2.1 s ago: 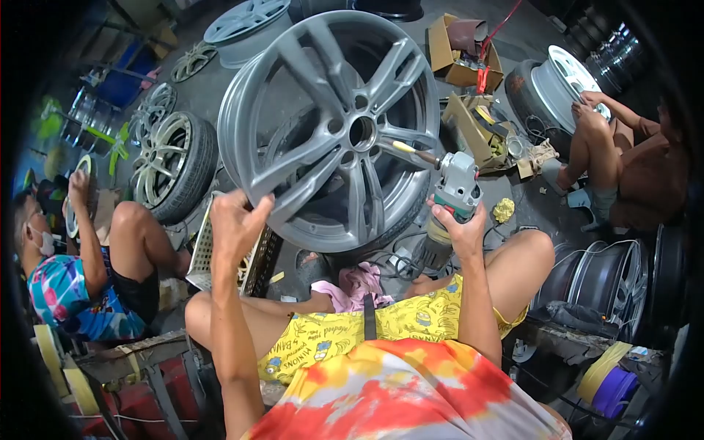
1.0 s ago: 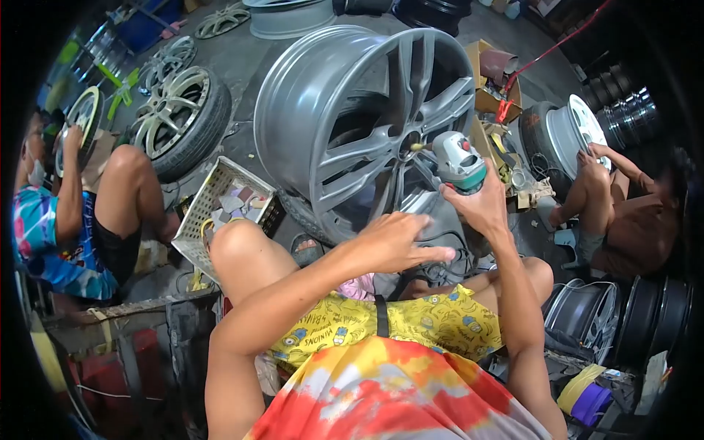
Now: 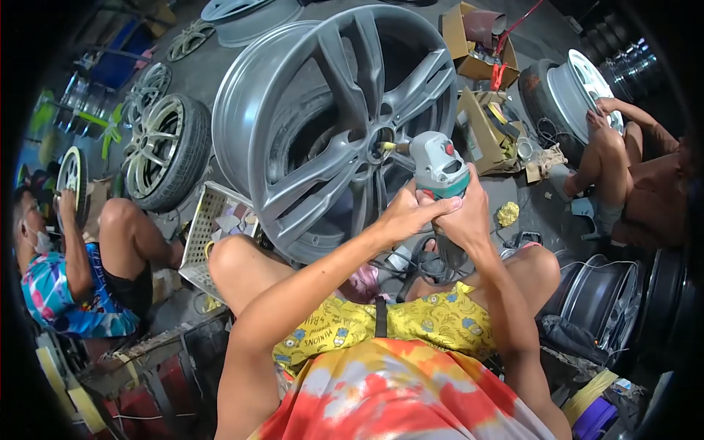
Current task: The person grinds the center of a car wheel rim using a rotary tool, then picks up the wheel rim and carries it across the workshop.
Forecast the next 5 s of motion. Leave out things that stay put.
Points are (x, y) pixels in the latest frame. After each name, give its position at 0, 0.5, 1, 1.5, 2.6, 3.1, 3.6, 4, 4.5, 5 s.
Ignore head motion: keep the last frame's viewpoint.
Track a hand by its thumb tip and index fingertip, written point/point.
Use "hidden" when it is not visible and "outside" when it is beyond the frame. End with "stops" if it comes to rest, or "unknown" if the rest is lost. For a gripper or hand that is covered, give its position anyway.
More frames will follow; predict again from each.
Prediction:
gray and teal rotary grinder: (440, 178) (441, 179) (428, 187) (423, 179) (429, 159) (435, 162) (440, 165) (442, 174) (438, 177) (437, 170)
left hand: (458, 201)/(446, 179) (457, 208)/(448, 180) (450, 220)/(448, 188) (449, 219)/(454, 189) (453, 180)/(459, 166) (459, 184)/(457, 182) (464, 189)/(458, 185) (464, 194)/(450, 180) (460, 199)/(449, 182) (462, 196)/(457, 184)
right hand: (420, 196)/(450, 173) (421, 196)/(451, 171) (415, 206)/(444, 170) (416, 200)/(441, 164) (418, 179)/(449, 154) (426, 185)/(448, 155) (426, 190)/(449, 161) (425, 194)/(453, 165) (423, 198)/(451, 170) (420, 191)/(453, 166)

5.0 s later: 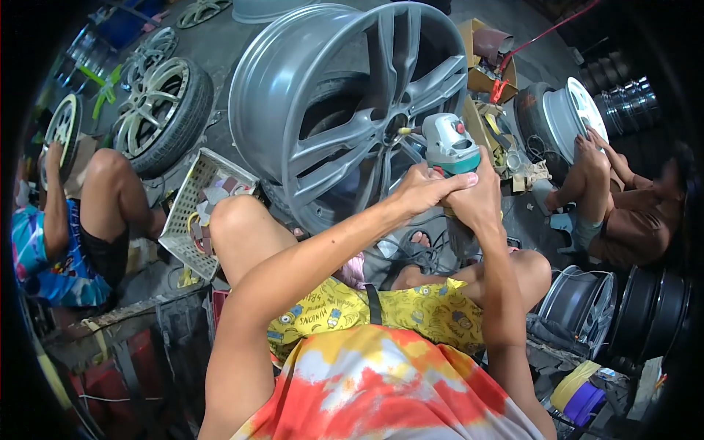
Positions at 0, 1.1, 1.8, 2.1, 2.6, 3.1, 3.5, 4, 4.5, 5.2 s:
left hand: (474, 179)/(465, 173) (460, 195)/(454, 172) (467, 191)/(457, 169) (469, 190)/(459, 170) (473, 186)/(465, 171) (469, 190)/(458, 175) (468, 194)/(460, 177) (470, 189)/(465, 173) (469, 189)/(462, 172) (460, 194)/(456, 173)
right hand: (435, 172)/(466, 155) (423, 181)/(453, 156) (432, 179)/(460, 160) (431, 179)/(462, 163) (437, 179)/(466, 159) (432, 182)/(460, 165) (433, 183)/(463, 164) (433, 179)/(465, 159) (434, 180)/(464, 162) (427, 177)/(459, 152)

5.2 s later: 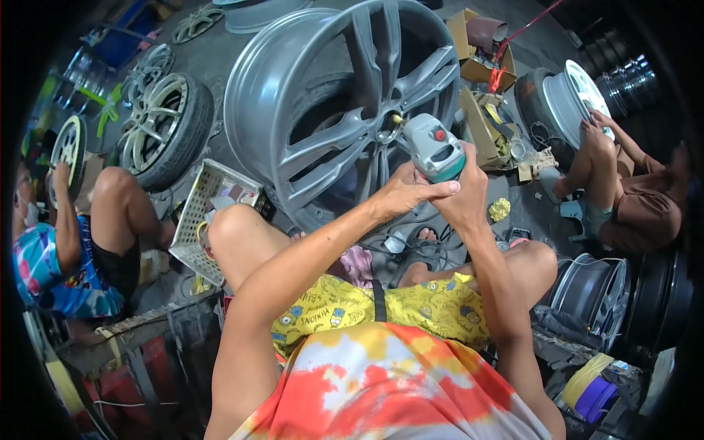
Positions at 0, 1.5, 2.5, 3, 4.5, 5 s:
gray and teal rotary grinder: (435, 155) (445, 164) (440, 159) (454, 165) (466, 176) (443, 165)
left hand: (456, 186)/(452, 165) (463, 186)/(449, 171) (462, 186)/(456, 168) (469, 193)/(459, 170) (483, 206)/(464, 184) (462, 190)/(445, 178)
right hand: (421, 172)/(451, 144) (427, 179)/(451, 162) (424, 178)/(456, 155) (436, 181)/(462, 163) (445, 191)/(467, 170) (428, 180)/(459, 151)

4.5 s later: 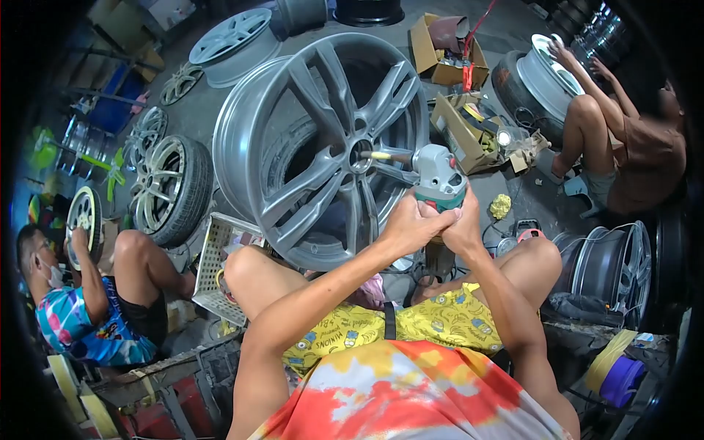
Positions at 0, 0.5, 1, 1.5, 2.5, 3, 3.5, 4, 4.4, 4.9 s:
gray and teal rotary grinder: (438, 186) (415, 181) (428, 185) (401, 184) (396, 182) (433, 218) (406, 221) (401, 215) stops
left hand: (458, 212)/(440, 194) (437, 201)/(423, 192) (450, 214)/(431, 192) (418, 211)/(397, 192) (412, 209)/(400, 188) (445, 250)/(430, 217) (416, 247)/(406, 224) (414, 242)/(401, 219) stops
right hand: (420, 205)/(440, 180) (402, 199)/(428, 163) (414, 206)/(441, 161) (388, 205)/(417, 162) (382, 204)/(413, 161) (414, 240)/(446, 200) (394, 238)/(424, 205) (390, 234)/(417, 200) stops

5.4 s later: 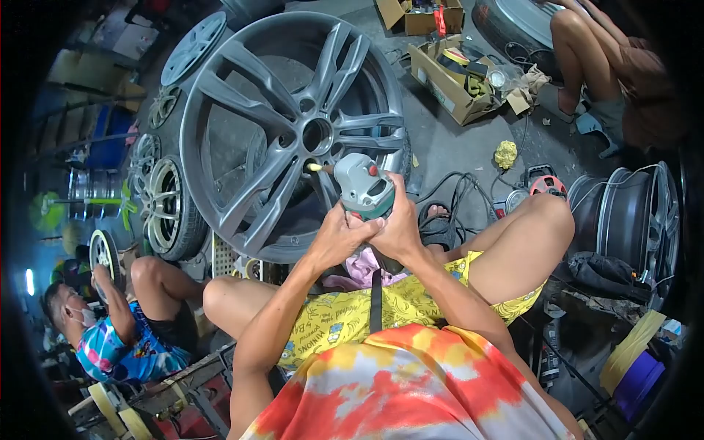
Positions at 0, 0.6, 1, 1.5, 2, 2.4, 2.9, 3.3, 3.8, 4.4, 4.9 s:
gray and teal rotary grinder: (365, 191) (422, 185) (384, 166) (366, 164) (366, 163) (374, 165) (378, 127) (366, 127) (366, 120) (369, 131) (334, 137)
left hand: (381, 219)/(371, 198) (188, 124)/(173, 119) (157, 127)/(167, 132) (157, 128)/(169, 145) (158, 128)/(171, 146) (160, 128)/(175, 143) (163, 129)/(174, 136) (163, 129)/(175, 137) (164, 131)/(175, 138) (164, 129)/(173, 135) (177, 129)/(174, 126)
right hand: (351, 214)/(382, 169) (403, 197)/(432, 164) (365, 185)/(393, 140) (350, 180)/(376, 140) (348, 178)/(374, 139) (357, 178)/(381, 144) (357, 138)/(383, 104) (347, 137)/(372, 101) (350, 135)/(375, 100) (351, 140)/(374, 110) (334, 161)/(340, 108)

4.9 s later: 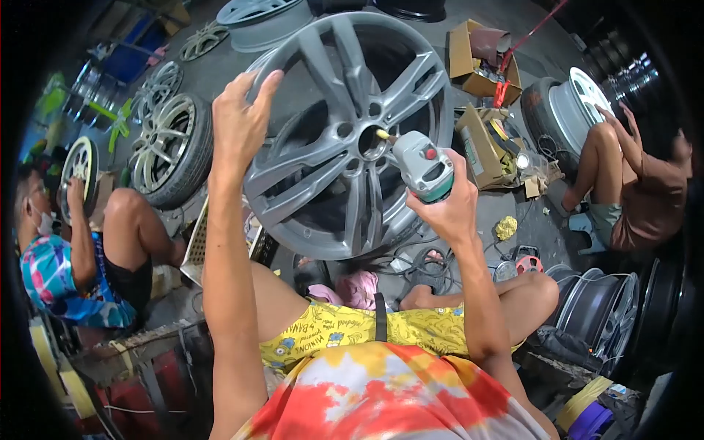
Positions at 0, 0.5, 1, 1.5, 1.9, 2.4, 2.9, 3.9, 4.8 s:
gray double-spoke alloy wheel rim: (348, 136) (320, 151) (319, 157) (327, 164) (318, 164) (319, 167) (319, 166) (351, 148) (339, 156)
gray and teal rotary grinder: (424, 169) (407, 182) (422, 186) (438, 175) (433, 160) (432, 156) (443, 170) (448, 211) (455, 201)
left hand: (278, 73)/(267, 67) (284, 74)/(274, 68) (296, 80)/(285, 69) (305, 86)/(292, 73) (305, 87)/(292, 72) (305, 88)/(293, 74) (304, 88)/(291, 73) (341, 254)/(334, 246) (290, 157)/(259, 177)
right hand: (412, 189)/(441, 149) (398, 202)/(423, 157) (407, 208)/(435, 167) (422, 192)/(450, 155) (419, 178)/(444, 143) (419, 175)/(446, 132) (427, 182)/(452, 150) (431, 214)/(452, 193) (435, 209)/(460, 183)

